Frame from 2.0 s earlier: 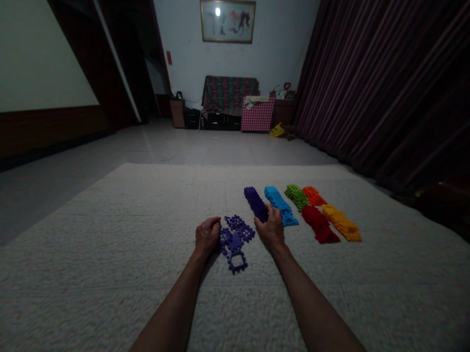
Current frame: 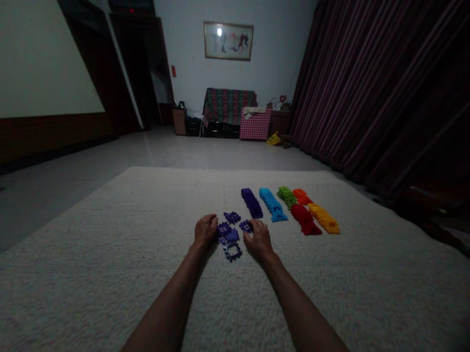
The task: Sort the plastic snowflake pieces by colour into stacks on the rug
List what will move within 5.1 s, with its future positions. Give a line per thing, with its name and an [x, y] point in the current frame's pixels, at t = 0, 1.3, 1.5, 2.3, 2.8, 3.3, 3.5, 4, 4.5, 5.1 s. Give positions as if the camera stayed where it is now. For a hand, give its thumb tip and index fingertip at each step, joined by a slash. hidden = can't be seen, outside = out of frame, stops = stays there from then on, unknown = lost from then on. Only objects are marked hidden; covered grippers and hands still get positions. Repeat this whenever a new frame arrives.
purple lattice snowflake piece: [246, 226] [258, 216] [256, 215] hidden hidden hidden hidden hidden hidden hidden
solid purple square piece: [232, 237] [232, 237] [232, 237] [233, 235] [235, 230] [243, 226] [243, 230] [245, 224] [257, 217] hidden
left hand: [216, 219]/[218, 216] [214, 219]/[217, 216] [214, 219]/[218, 216] [223, 233]/[227, 222] [222, 231]/[226, 222] [222, 232]/[226, 222] [222, 231]/[226, 223] [223, 231]/[226, 223] [222, 231]/[226, 223] [220, 225]/[222, 217]
right hand: [247, 231]/[247, 221] [255, 218]/[261, 206] [253, 218]/[252, 209] [234, 240]/[233, 229] [239, 229]/[236, 222] [246, 225]/[239, 220] [246, 225]/[240, 219] [242, 227]/[245, 216] [253, 218]/[260, 208] [240, 224]/[234, 214]

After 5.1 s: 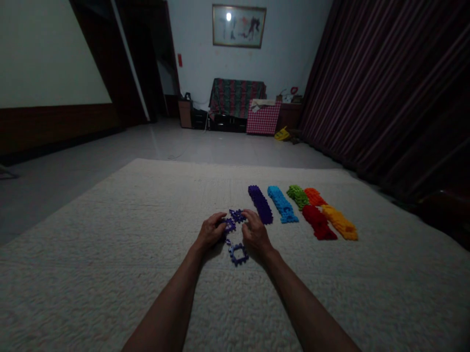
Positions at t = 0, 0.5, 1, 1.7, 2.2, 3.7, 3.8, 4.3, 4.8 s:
purple hollow square piece: [239, 253] [239, 253] [238, 251] [242, 248] [247, 237] [243, 231] stops
purple openwork snowflake piece: [238, 215] [235, 222] [241, 233] [242, 236] [251, 236] [266, 218] [266, 218] [267, 217] hidden
left hand: [225, 224]/[228, 215] [223, 227]/[230, 220] [226, 240]/[228, 227] [224, 241]/[228, 231] [222, 224]/[222, 217] [218, 219]/[219, 214] stops
right hand: [247, 224]/[241, 213] [241, 227]/[233, 218] [244, 241]/[242, 229] [240, 255]/[239, 236] [246, 245]/[249, 229] [261, 220]/[270, 208] [261, 220]/[269, 208] [264, 220]/[269, 208] [242, 234]/[238, 226]

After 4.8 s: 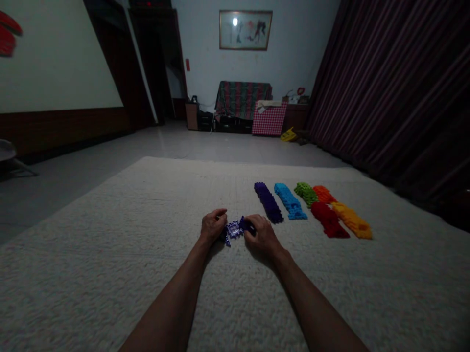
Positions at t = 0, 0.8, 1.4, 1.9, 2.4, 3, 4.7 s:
purple hollow square piece: [247, 226] [249, 227] [252, 224] [254, 222] [248, 230] [266, 216] hidden
purple lattice snowflake piece: [234, 230] [236, 220] [237, 219] [236, 219] [237, 219] [239, 220] [234, 218]
left hand: [225, 215]/[227, 211] [233, 227]/[238, 220] [232, 225]/[238, 219] [232, 225]/[237, 219] [232, 225]/[238, 219] [235, 221]/[238, 216] [226, 225]/[230, 221]
right hand: [248, 229]/[243, 221] [250, 232]/[244, 220] [254, 214]/[253, 224] [256, 212]/[255, 223] [246, 231]/[243, 222] [261, 221]/[265, 205] [243, 235]/[232, 227]

